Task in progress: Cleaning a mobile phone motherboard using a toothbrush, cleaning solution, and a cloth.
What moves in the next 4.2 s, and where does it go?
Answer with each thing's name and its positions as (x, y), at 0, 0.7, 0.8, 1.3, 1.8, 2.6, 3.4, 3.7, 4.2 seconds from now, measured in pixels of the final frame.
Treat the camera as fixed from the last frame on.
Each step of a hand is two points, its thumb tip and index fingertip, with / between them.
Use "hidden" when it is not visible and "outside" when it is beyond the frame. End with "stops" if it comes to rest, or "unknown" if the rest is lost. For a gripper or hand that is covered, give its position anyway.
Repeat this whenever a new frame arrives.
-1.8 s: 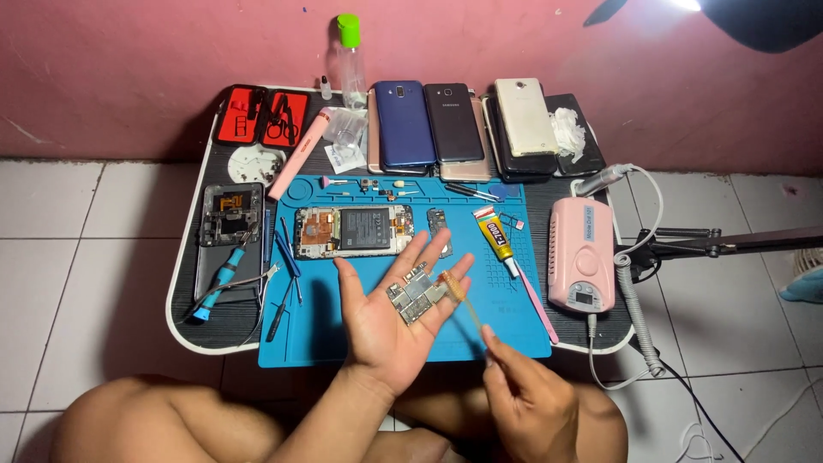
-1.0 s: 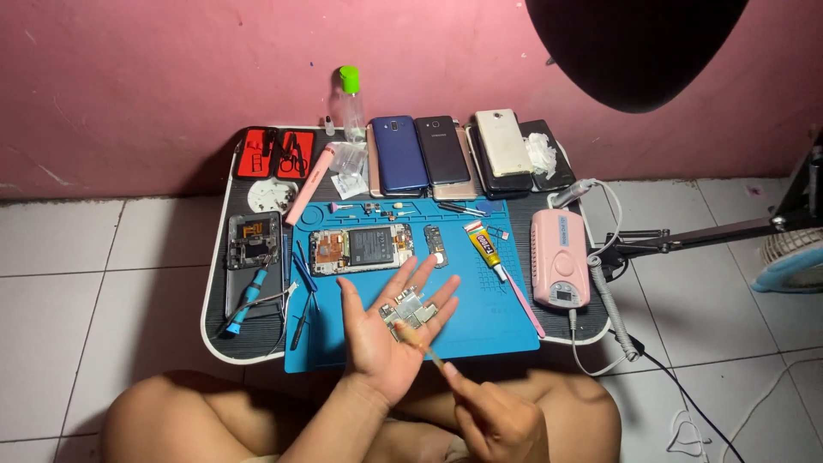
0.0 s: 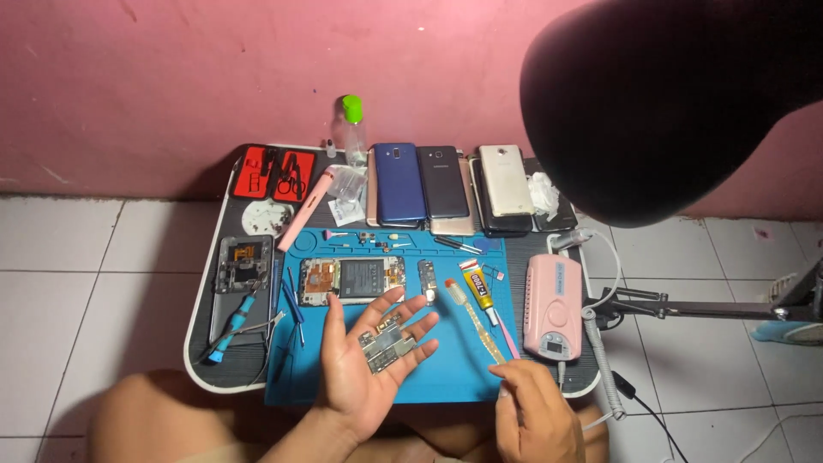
amber toothbrush: (478, 327) (260, 325) (225, 335) (506, 377) (314, 381) (195, 334) (237, 342) (253, 345) (253, 345)
phone motherboard: (386, 345) (269, 438) (255, 442) (293, 427) (324, 452) (266, 390) (426, 318) (445, 317) (458, 309)
opened phone frame with battery: (352, 279) (352, 279) (352, 279) (352, 279) (352, 279) (352, 279) (355, 282) (356, 286) (383, 326)
left hand: (327, 298)/(401, 293) (241, 378)/(301, 377) (224, 380)/(286, 377) (254, 377)/(308, 368) (290, 393)/(358, 388) (243, 353)/(266, 339) (346, 312)/(347, 254) (339, 315)/(350, 264) (359, 352)/(396, 302)
right hand: (511, 392)/(493, 370) (349, 406)/(343, 351) (328, 407)/(318, 350) (516, 418)/(508, 379) (365, 421)/(362, 400) (320, 369)/(316, 362) (442, 330)/(442, 323) (460, 323)/(459, 316) (473, 320)/(468, 314)

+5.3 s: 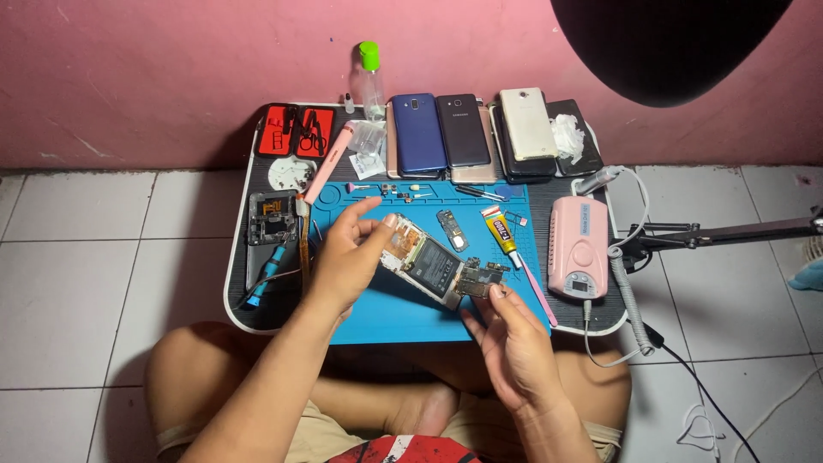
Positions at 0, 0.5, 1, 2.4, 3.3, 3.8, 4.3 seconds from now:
phone motherboard: (480, 279) (496, 282) (479, 250) (467, 285) hidden hidden (466, 284)
opened phone frame with battery: (423, 261) (416, 257) (410, 279) (387, 244) (390, 248) (369, 231) (369, 231)
small black camera module: hidden hidden hidden hidden (411, 196) (404, 251) (436, 242)
left hand: (389, 218)/(381, 198) (395, 240)/(390, 218) (418, 281)/(401, 224) (387, 244)/(337, 210) (391, 251)/(351, 220) (400, 259)/(394, 232) (437, 252)/(438, 233)
right hand: (494, 289)/(490, 286) (511, 290)/(493, 287) (492, 245)/(482, 241) (462, 294)/(482, 269) (415, 205)/(419, 200) (415, 246)/(414, 250) (451, 250)/(449, 251)

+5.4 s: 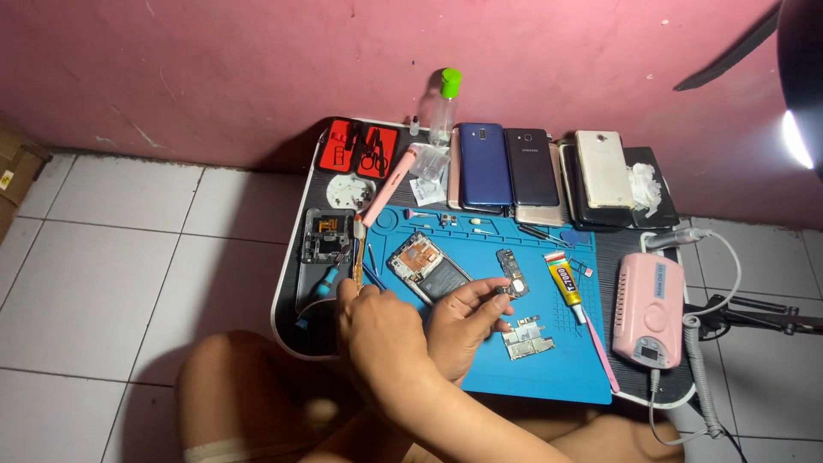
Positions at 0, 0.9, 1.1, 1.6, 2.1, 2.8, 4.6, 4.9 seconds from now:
amber toothbrush: (359, 264) (438, 265) (589, 306) (556, 313) (559, 307) (556, 306) (375, 277) (385, 304)
small black camera module: (503, 291) (507, 283) (508, 281) (530, 276) (530, 275) (527, 271) (531, 347) (495, 339)
left hand: (504, 299)/(509, 280) (501, 293)/(503, 274) (509, 288)/(500, 254) (535, 287)/(482, 233) (535, 285)/(473, 226) (530, 281)/(464, 224) (527, 359)/(497, 302) (494, 354)/(457, 297)
right hand: (352, 306)/(356, 306) (477, 337)/(462, 296) (594, 348)/(574, 334) (559, 355)/(530, 361) (561, 344)/(533, 352) (560, 344)/(533, 353) (346, 447)/(358, 427) (474, 297)/(486, 280)

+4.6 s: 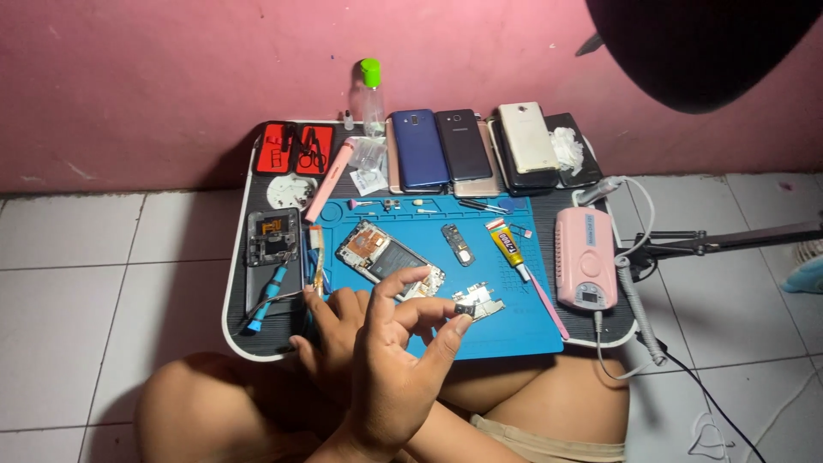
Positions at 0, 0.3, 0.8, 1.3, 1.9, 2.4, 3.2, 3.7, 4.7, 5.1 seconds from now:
amber toothbrush: (318, 273) (322, 298) stops
small black camera module: (464, 310) (433, 310) (443, 293) (456, 285) (475, 286) (472, 296) (453, 300) (442, 303) (466, 319) (549, 297)
crumpled white tissue: (567, 150) (567, 150) (559, 152) (573, 239) (507, 276) (498, 284) (497, 284) (462, 130) (480, 138) (480, 138)
left hand: (461, 322)/(429, 273) (433, 323)/(393, 276) (442, 303)/(403, 259) (457, 296)/(413, 242) (477, 297)/(412, 228) (475, 302)/(414, 226) (467, 306)/(408, 227) (444, 313)/(383, 250) (466, 328)/(427, 256) (484, 319)/(458, 286)
right hand: (314, 447)/(324, 425) (419, 279)/(429, 261) (577, 164)/(557, 148) (588, 235)/(583, 227) (513, 297)/(521, 282) (504, 301)/(491, 289) (493, 300)/(480, 290) (470, 141)/(479, 136) (474, 331)/(472, 327) (557, 305)/(552, 304)

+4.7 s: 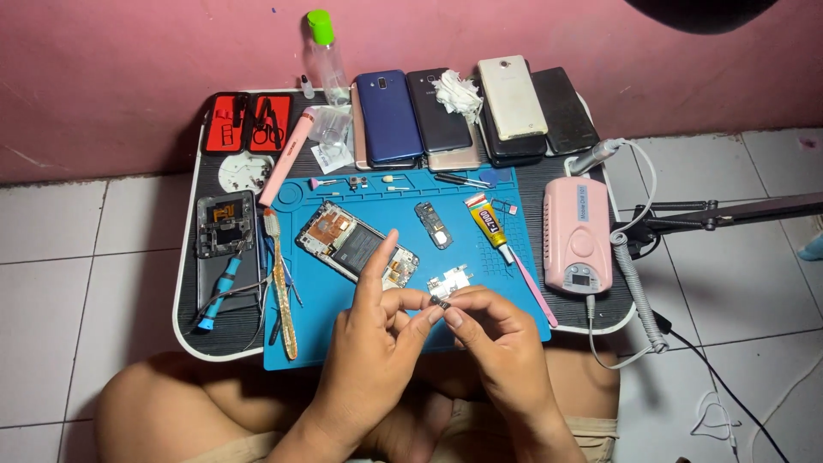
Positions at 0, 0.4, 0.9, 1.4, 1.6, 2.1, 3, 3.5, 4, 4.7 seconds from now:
phone motherboard: (450, 283) (460, 285) (466, 292) (452, 288) (439, 290) (423, 290) (397, 263) (416, 249) (418, 219) (403, 220)
small black camera module: (440, 302) (538, 274) (527, 280) (537, 275) (506, 280) (488, 282) (473, 272) (458, 236) (454, 218) (427, 218)
left hand: (438, 313)/(392, 231) (461, 301)/(433, 265) (456, 318)/(439, 289) (426, 310)/(435, 311) (407, 312)/(413, 313) (384, 295)/(386, 301) (395, 283)/(383, 234) (388, 243)/(418, 226) (417, 226)/(423, 204) (421, 225)/(423, 206)
right hand: (451, 314)/(449, 309) (546, 282)/(541, 282) (539, 289)/(530, 284) (542, 284)/(533, 279) (515, 287)/(510, 284) (497, 290)/(491, 282) (479, 281)/(475, 273) (471, 242)/(470, 240) (466, 229)/(472, 223) (438, 222)/(433, 225)

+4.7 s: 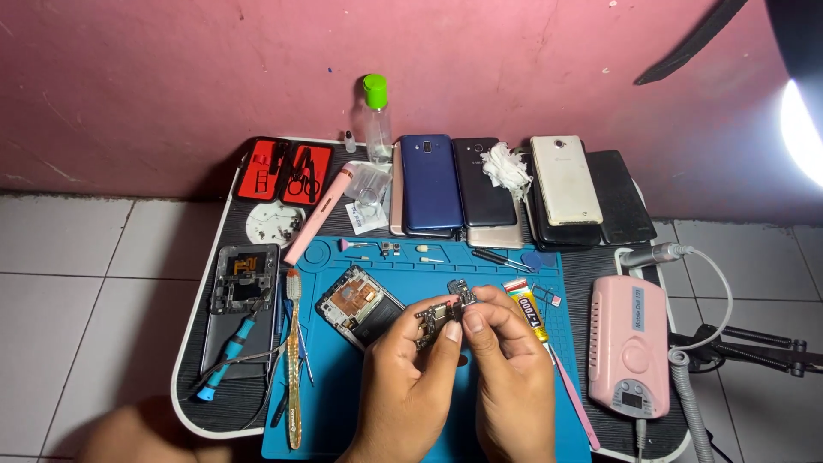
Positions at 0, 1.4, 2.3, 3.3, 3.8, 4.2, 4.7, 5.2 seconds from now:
phone motherboard: (437, 322) (441, 336) (438, 334) (440, 339) (442, 345) (446, 344) stops
small black camera module: (460, 310) (467, 322) (469, 333) (471, 335) (472, 340) (474, 333) stops
left hand: (455, 326)/(459, 299) (457, 343)/(459, 319) (449, 337)/(453, 328) (452, 342)/(456, 335) (457, 346)/(456, 339) (465, 348)/(458, 334) stops
right hand: (472, 317)/(466, 318) (473, 336)/(471, 332) (472, 346)/(493, 330) (474, 353)/(484, 343) (475, 352)/(483, 345) (482, 346)/(480, 343) stops

